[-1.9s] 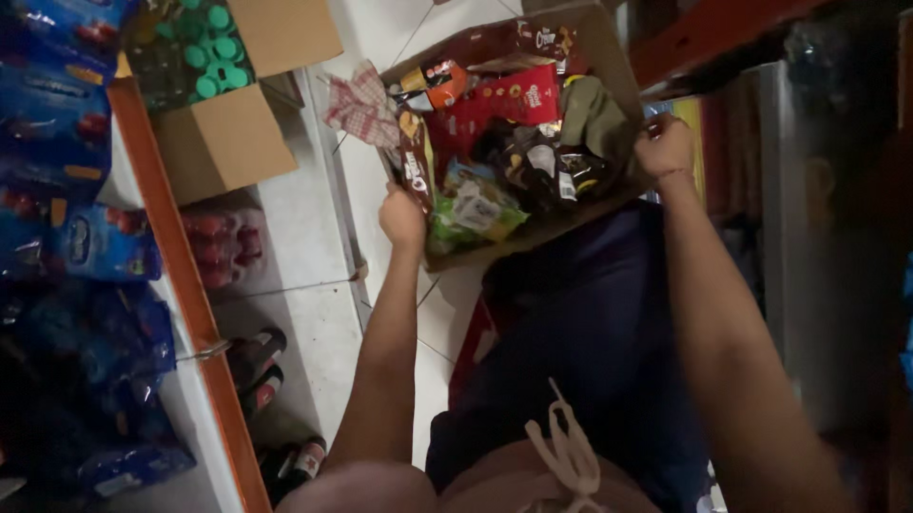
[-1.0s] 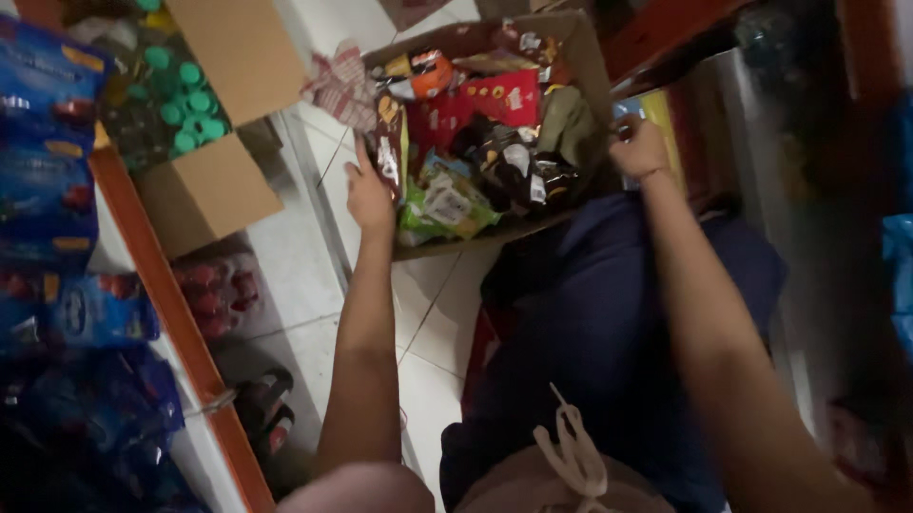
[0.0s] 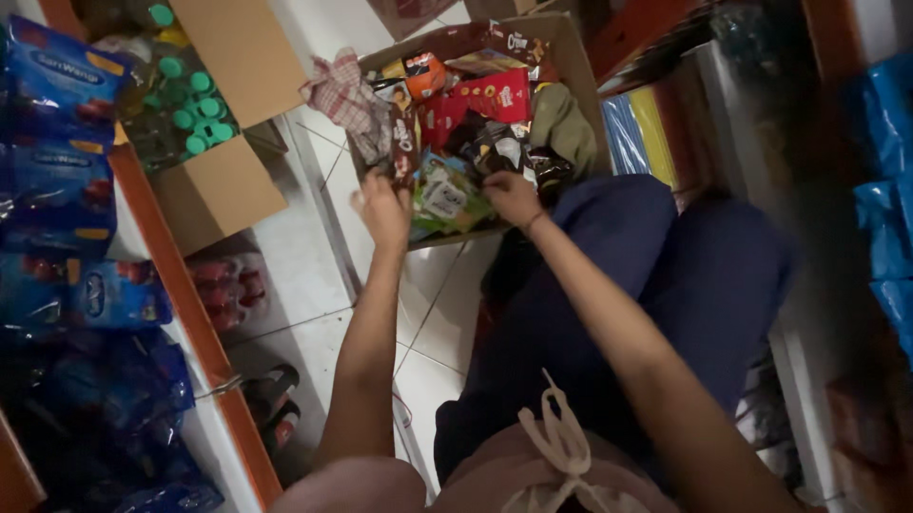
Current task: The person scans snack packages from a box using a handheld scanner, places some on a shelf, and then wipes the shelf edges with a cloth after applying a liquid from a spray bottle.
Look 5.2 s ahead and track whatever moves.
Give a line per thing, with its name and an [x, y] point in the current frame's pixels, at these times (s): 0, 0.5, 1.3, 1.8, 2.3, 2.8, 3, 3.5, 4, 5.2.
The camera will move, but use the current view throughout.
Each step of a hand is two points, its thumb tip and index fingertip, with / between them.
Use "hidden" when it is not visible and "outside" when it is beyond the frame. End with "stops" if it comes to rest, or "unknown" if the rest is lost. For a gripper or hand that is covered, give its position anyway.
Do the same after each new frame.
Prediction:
brown Kelapa Cream biscuit pack with blue end: [399, 143] [440, 173] [615, 135] [614, 166] [578, 180] [602, 199] [608, 220] [765, 399] [870, 455] outside
black handheld barcode scanner: [474, 140] [473, 151] [473, 166] [464, 145] [441, 168] [446, 188] [458, 207] [633, 332] outside [762, 412]
left hand: [401, 192]/[389, 182] [457, 221]/[450, 221] [483, 192]/[461, 170] [492, 164]/[436, 136] [445, 183]/[403, 142] [459, 218]/[438, 189] [464, 245]/[463, 223] [595, 361]/[593, 324] [753, 493]/[772, 447] [696, 433]/[716, 334]
right hand: [487, 190]/[487, 180] [471, 160]/[442, 173] [638, 129]/[650, 99] [653, 153]/[637, 138] [599, 158]/[597, 142] [628, 188]/[612, 173] [639, 203]/[607, 180] [716, 315]/[667, 280] [808, 353]/[758, 311] [903, 269]/[893, 238]

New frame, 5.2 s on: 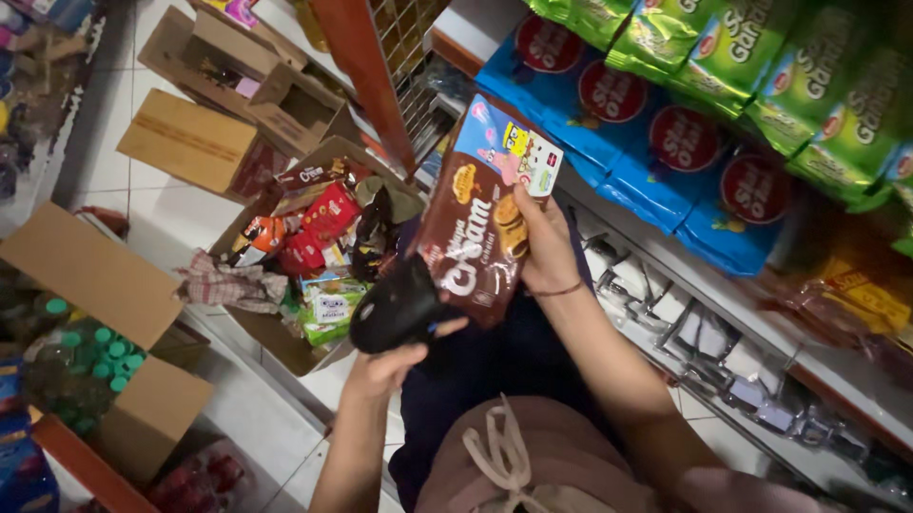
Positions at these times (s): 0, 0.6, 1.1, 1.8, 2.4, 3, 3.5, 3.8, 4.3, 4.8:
brown Kelapa Cream biscuit pack with blue end: [485, 207] [424, 111] [453, 73] [447, 68] [412, 130] stops
brown Kelapa Cream biscuit pack: [310, 177] [310, 177] [310, 177] [310, 177] [310, 177] [310, 177] [226, 253] [163, 289] [255, 324] [336, 298]
black handheld barcode scanner: [399, 306] [373, 184] [410, 126] [419, 117] [414, 191] [285, 254] [313, 267] [302, 307] [253, 354] [329, 355]
left hand: [423, 353]/[415, 279] [402, 212]/[386, 187] [425, 157]/[414, 143] [450, 142]/[439, 124] [434, 216]/[416, 194] [282, 277]/[279, 260] [310, 294]/[300, 275] [289, 335]/[279, 303] [278, 384]/[262, 357] [343, 375]/[339, 358]
right hand: [520, 187]/[513, 173] [508, 157]/[502, 157] [530, 150]/[522, 149] [536, 154]/[524, 154] [542, 163]/[522, 163] [387, 270]/[384, 267] [381, 277]/[377, 271] [384, 278]/[381, 269] [388, 313]/[378, 284] [415, 282]/[412, 261]

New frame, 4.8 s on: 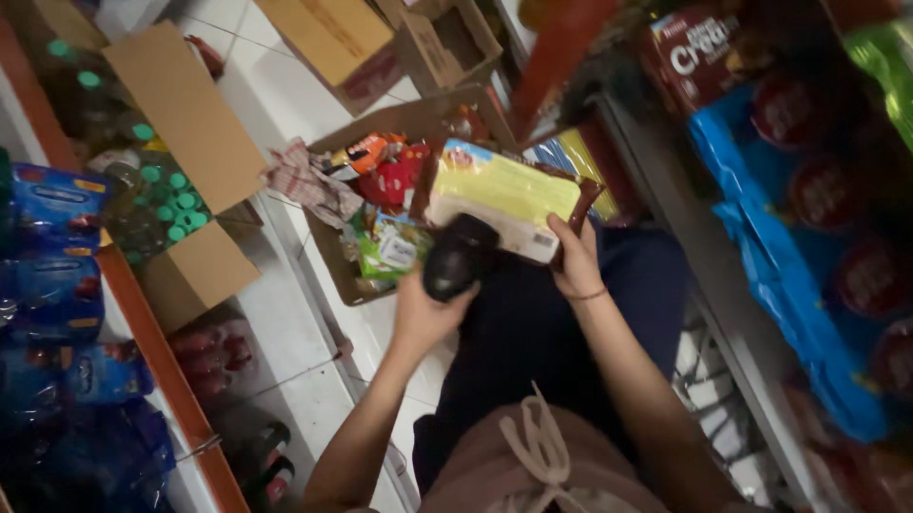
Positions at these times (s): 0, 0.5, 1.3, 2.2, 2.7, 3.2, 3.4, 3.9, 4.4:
brown Kelapa Cream biscuit pack: [506, 200] [544, 185] [587, 209] [671, 258] [676, 210] [669, 84] [643, 44] [632, 38] [629, 65]
black handheld barcode scanner: [456, 256] [500, 254] [508, 211] [481, 219] [502, 253] [520, 196] [529, 152] [548, 110] [532, 130]
left hand: [464, 282]/[465, 263] [513, 285]/[504, 272] [506, 237]/[507, 213] [463, 246]/[485, 198] [494, 296]/[507, 235] [521, 238]/[488, 155] [531, 204]/[511, 135] [548, 162]/[546, 127] [541, 172]/[535, 150]
right hand: [551, 219]/[551, 197] [564, 226]/[580, 201] [574, 286]/[564, 270] [666, 281]/[669, 234] [738, 239]/[671, 186] [564, 163]/[599, 127] [574, 128]/[590, 102] [575, 131]/[563, 124] [576, 178]/[558, 168]

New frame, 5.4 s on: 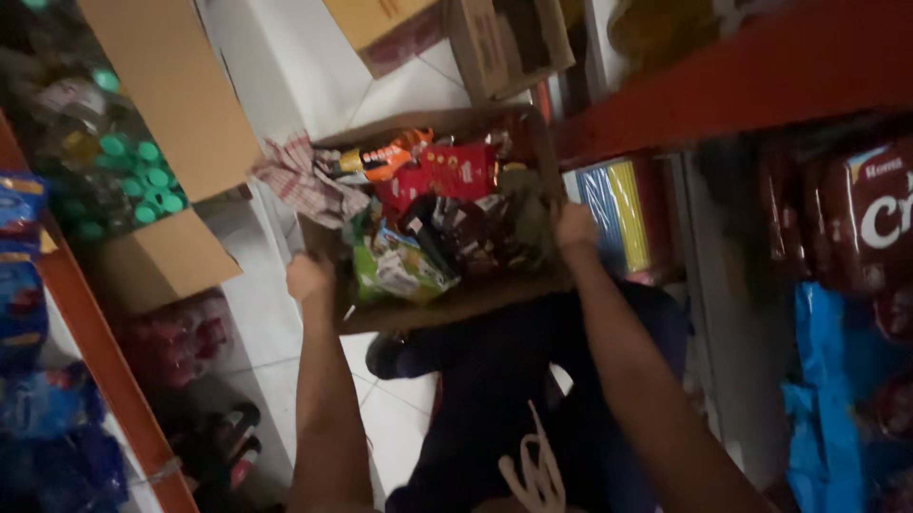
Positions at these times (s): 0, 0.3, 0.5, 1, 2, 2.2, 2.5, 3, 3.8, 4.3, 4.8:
cardboard box of snacks: [432, 218] [424, 222] [431, 234] [496, 307] [657, 393] [683, 466] outside outside outside outside outside
left hand: [325, 250]/[303, 256] [330, 256]/[321, 264] [327, 263]/[318, 268] [353, 290]/[349, 290] [510, 275]/[494, 267] [560, 310]/[542, 296] [680, 406]/[668, 386] [762, 507]/[759, 494] outside outside outside
right hand: [552, 203]/[565, 214] [551, 214]/[559, 218] [553, 229]/[560, 233] [617, 311]/[619, 314] [667, 503]/[662, 504] outside outside outside outside outside outside

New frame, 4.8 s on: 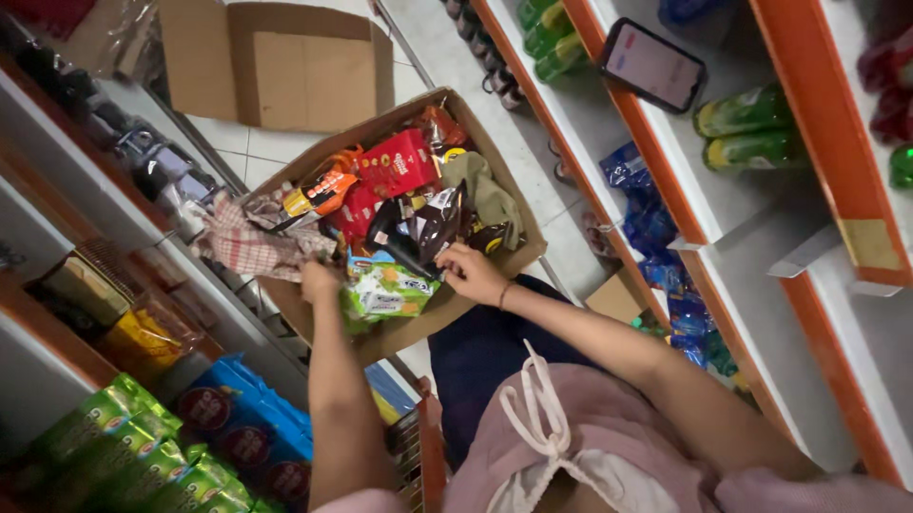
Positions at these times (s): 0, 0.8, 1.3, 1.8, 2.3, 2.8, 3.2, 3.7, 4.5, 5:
green spray bottle: hidden [406, 372] outside outside outside hidden hidden hidden hidden hidden
left hand: [334, 254]/[319, 245] [390, 372]/[369, 352] outside outside outside unknown
right hand: [447, 275]/[443, 267] [419, 393]/[396, 347] outside outside outside unknown

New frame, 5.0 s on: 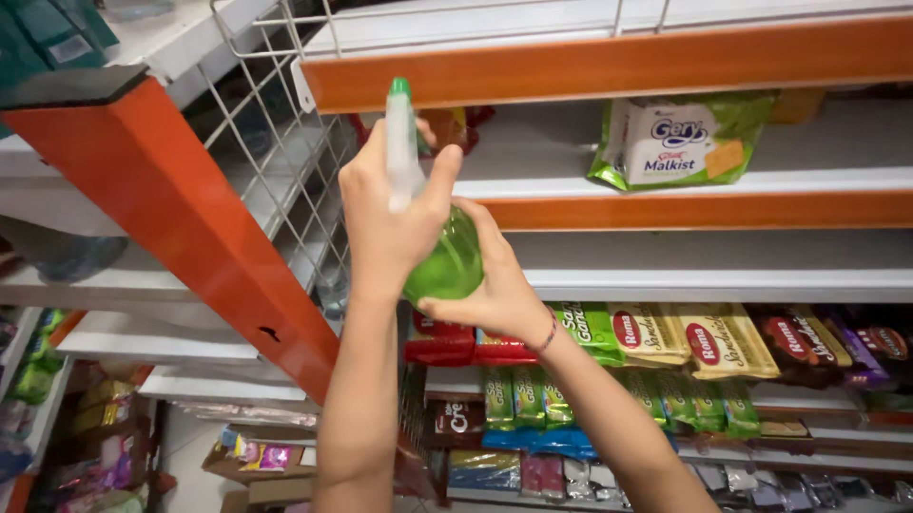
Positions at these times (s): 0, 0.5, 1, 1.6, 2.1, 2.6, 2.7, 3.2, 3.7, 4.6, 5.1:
green spray bottle: [432, 235] [610, 294] outside outside outside outside outside outside outside hidden hidden
olive green cloth: outside outside outside outside outside outside outside outside [883, 455] outside outside
left hand: [451, 147]/[425, 135] [689, 253]/[662, 186] outside outside outside outside outside outside [816, 461]/[825, 389] outside outside
right hand: [424, 307]/[446, 200] [554, 330]/[625, 270] outside outside outside outside outside outside outside outside outside

